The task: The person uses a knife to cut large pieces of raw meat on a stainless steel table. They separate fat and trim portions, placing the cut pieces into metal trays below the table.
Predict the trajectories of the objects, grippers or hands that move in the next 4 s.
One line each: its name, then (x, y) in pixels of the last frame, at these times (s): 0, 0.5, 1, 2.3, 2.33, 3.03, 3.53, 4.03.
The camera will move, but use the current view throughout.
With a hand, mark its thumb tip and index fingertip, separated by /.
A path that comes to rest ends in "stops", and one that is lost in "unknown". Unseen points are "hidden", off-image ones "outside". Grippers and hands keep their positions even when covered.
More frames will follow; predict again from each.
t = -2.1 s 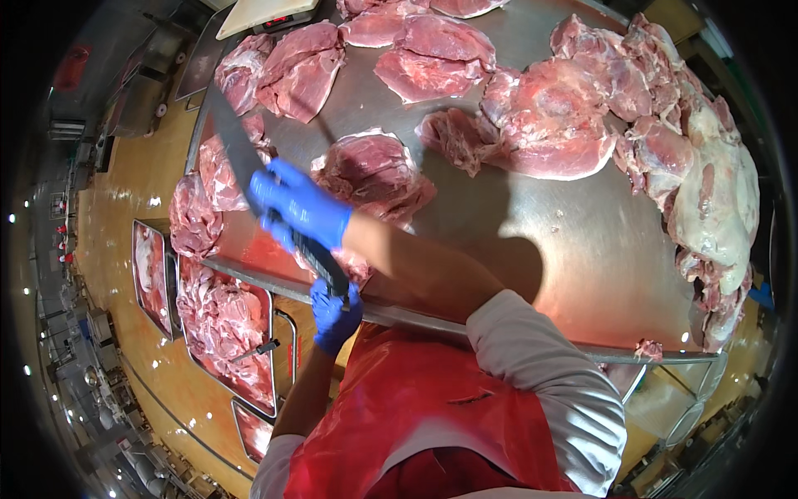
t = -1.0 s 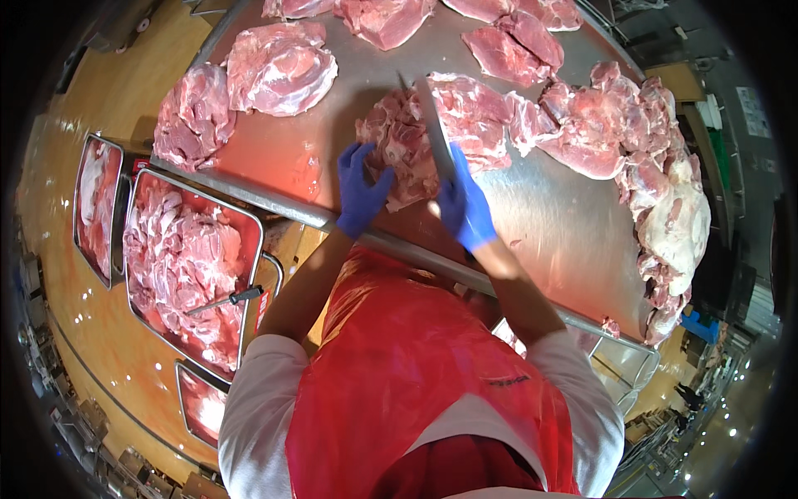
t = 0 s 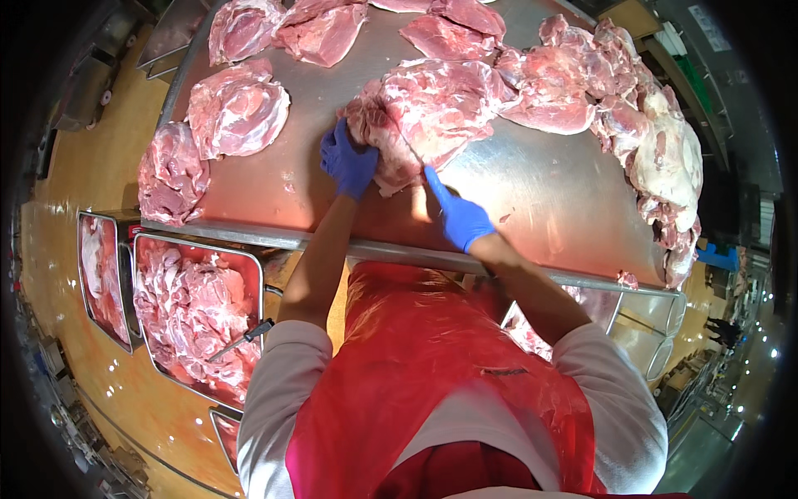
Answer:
large butcher knife with black handle: (421, 162) (485, 199) (419, 171) (504, 201) (489, 176) (581, 188) (566, 162) (559, 179)
broad ragged pork cut: (421, 119) (425, 112) (425, 117) (375, 135) (366, 138) (311, 164) stops
large oval pink pork cut: (546, 90) (546, 90) (546, 90) (546, 90) (546, 90) (557, 91) (529, 124) (533, 135)
long fatty pork trimming: (484, 93) (484, 93) (484, 93) (484, 93) (484, 93) (482, 78) (503, 202) (504, 199)
left hand: (374, 145)/(342, 116) (403, 153)/(353, 130) (386, 149)/(356, 142) (408, 144)/(418, 114) (403, 148)/(412, 118) (517, 111)/(517, 80) (478, 123)/(477, 121) (554, 159)/(571, 126)
right hand: (441, 201)/(423, 157) (494, 237)/(496, 199) (430, 206)/(427, 172) (506, 194)/(500, 212) (495, 173)/(490, 194) (575, 195)/(563, 203) (560, 163)/(556, 167) (561, 178)/(550, 178)

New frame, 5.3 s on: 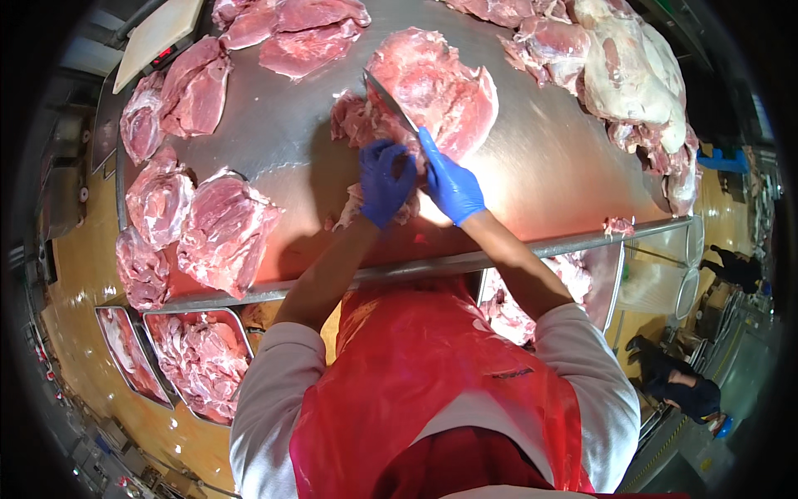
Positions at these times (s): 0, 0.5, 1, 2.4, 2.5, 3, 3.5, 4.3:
large butcher knife with black handle: (405, 122) (501, 189) (426, 174) (297, 76) (295, 162) (386, 246) (454, 260) (401, 151)
large oval pink pork cut: (433, 94) (428, 93) (422, 96) (311, 101) (311, 101) (311, 101) (333, 117) (339, 121)
long fatty pork trimming: (368, 175) (374, 166) (373, 165) (411, 80) (388, 62) (572, 290) hidden hidden
left hand: (410, 159)/(401, 148) (411, 153)/(397, 135) (357, 145)/(345, 142) (418, 74)/(403, 57) (389, 33)/(367, 17) (550, 408)/(579, 382) (318, 93)/(302, 74) (305, 157)/(293, 142)
right hand: (432, 176)/(428, 137) (516, 231)/(513, 194) (456, 212)/(442, 176) (308, 145)/(307, 112) (302, 179)/(299, 146) (397, 293)/(406, 259) (443, 275)/(445, 274) (381, 179)/(388, 178)

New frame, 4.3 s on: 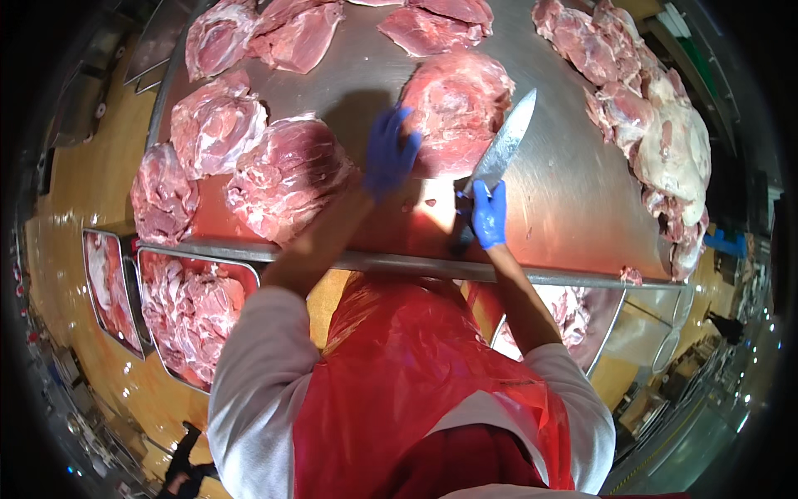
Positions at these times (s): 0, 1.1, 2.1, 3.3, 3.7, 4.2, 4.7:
large butcher knife with black handle: (496, 160) (502, 161) (434, 166) (451, 134) (472, 158) (391, 206) (506, 210)
large oval pink pork cut: (456, 112) (465, 121) (481, 112) (450, 126) (450, 126) (450, 126) (399, 123)
left hand: (410, 133)/(402, 114) (413, 170)/(405, 167) (403, 143)/(396, 146) (506, 212)/(510, 202) (409, 219)/(411, 209) (512, 238)/(521, 226) (449, 74)/(434, 49)
right hand: (472, 178)/(474, 179) (503, 213)/(515, 172) (443, 196)/(445, 152) (471, 212)/(480, 179) (478, 192)/(489, 154) (430, 237)/(426, 209) (502, 227)/(500, 221)

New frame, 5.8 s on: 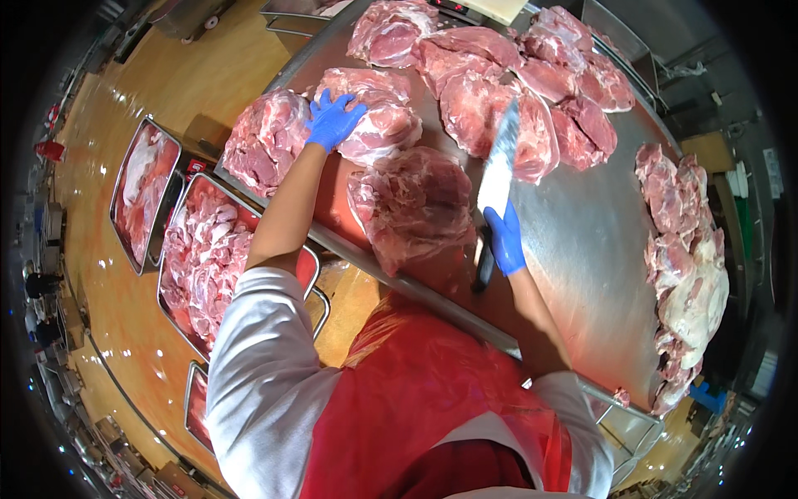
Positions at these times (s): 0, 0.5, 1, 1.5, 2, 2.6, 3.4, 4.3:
large butcher knife with black handle: (496, 187) (528, 147) (556, 136) (609, 268) (602, 323) (589, 293) (572, 383) (526, 471)
round pork cut with white membrane: (370, 116) (362, 123) (355, 141) (364, 147) stops
left hand: (369, 106)/(354, 91) (386, 147)/(388, 132) (446, 139)/(441, 134) (582, 153)/(598, 122) (551, 294)/(562, 286) (303, 202)/(297, 176) (515, 282)/(524, 275) (583, 386)/(592, 388)
right hand: (489, 209)/(487, 198) (512, 162)/(522, 150) (548, 152)/(547, 142) (598, 280)/(598, 269) (595, 327)/(592, 323) (565, 300)/(550, 316) (550, 382)/(535, 381) (518, 463)/(510, 461)

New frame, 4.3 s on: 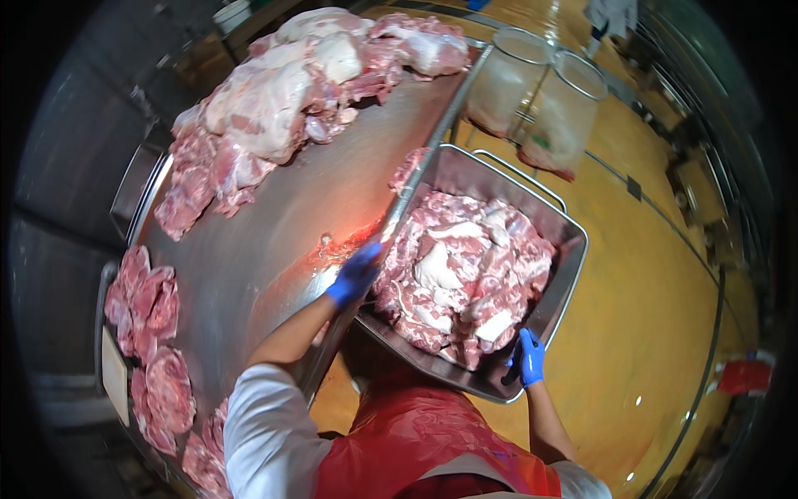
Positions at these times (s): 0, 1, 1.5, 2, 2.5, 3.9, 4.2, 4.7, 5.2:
large butcher knife with black handle: (542, 306) (544, 284) (534, 286) (349, 301) (233, 421) (274, 317) (218, 325) (240, 308) (313, 201)
honing steel with black handle: outside outside outside outside outside (141, 416) (130, 425) (129, 438) (286, 269)
left hand: (378, 265)/(381, 246) (479, 262)/(485, 250) (421, 277)/(423, 268) (326, 441)/(322, 434) outside (225, 399)/(198, 386) (214, 424)/(197, 429) (195, 426)/(180, 426) (334, 313)/(336, 307)
right hand: (522, 328)/(518, 341) (524, 301)/(517, 311) (513, 310)/(512, 328) (362, 329)/(377, 336) (262, 432)/(279, 431) (272, 311)/(283, 283) (233, 330)/(260, 318) (246, 321)/(281, 297) (320, 206)/(341, 249)

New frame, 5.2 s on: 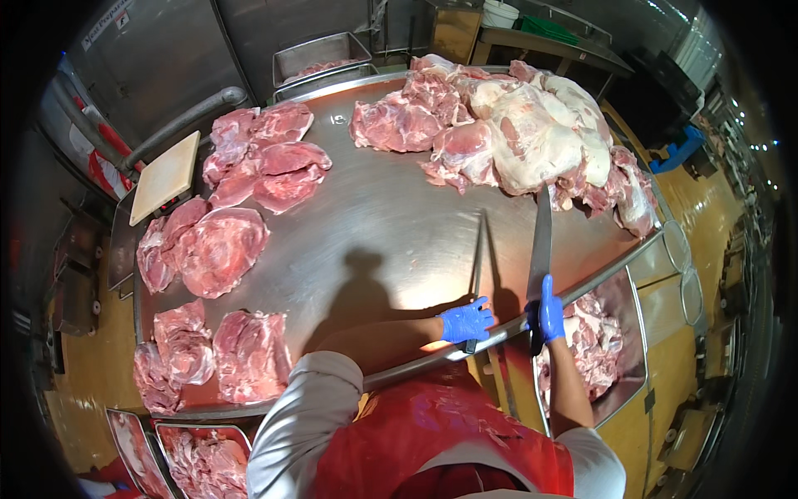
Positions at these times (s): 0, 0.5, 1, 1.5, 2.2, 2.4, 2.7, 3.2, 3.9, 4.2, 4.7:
large butcher knife with black handle: (540, 264) (519, 228) (515, 208) (526, 214) (575, 228) (590, 248) (613, 198) (545, 125) (347, 206) (359, 263) (454, 228)
honing steel with black handle: (475, 284) (538, 224) stops
oblong marbled pork cut: (394, 126) (385, 127) (347, 145) (343, 123) (355, 114) stops
large fat-covered pork leg: (521, 143) (521, 143) (521, 143) (521, 143) (521, 143) (521, 143) (523, 144) (517, 149) (446, 175) (379, 218) (371, 249)
left hand: (473, 337)/(478, 334) (441, 158)/(435, 140) (375, 139)/(371, 128) (368, 126)/(360, 118) (442, 91)/(427, 81) (452, 102)/(439, 91) (480, 131)/(465, 124) (484, 143)/(472, 136) (407, 229)/(414, 221) (356, 312)/(358, 308) (396, 282)/(377, 272)
right hand: (545, 274)/(529, 308) (512, 246)/(505, 259) (511, 226)/(506, 236) (517, 233)/(515, 243) (560, 246)/(553, 259) (572, 263)/(566, 275) (601, 205)/(594, 214) (543, 129)/(540, 137) (355, 218)/(357, 224) (377, 280)/(374, 279) (451, 236)/(450, 238)

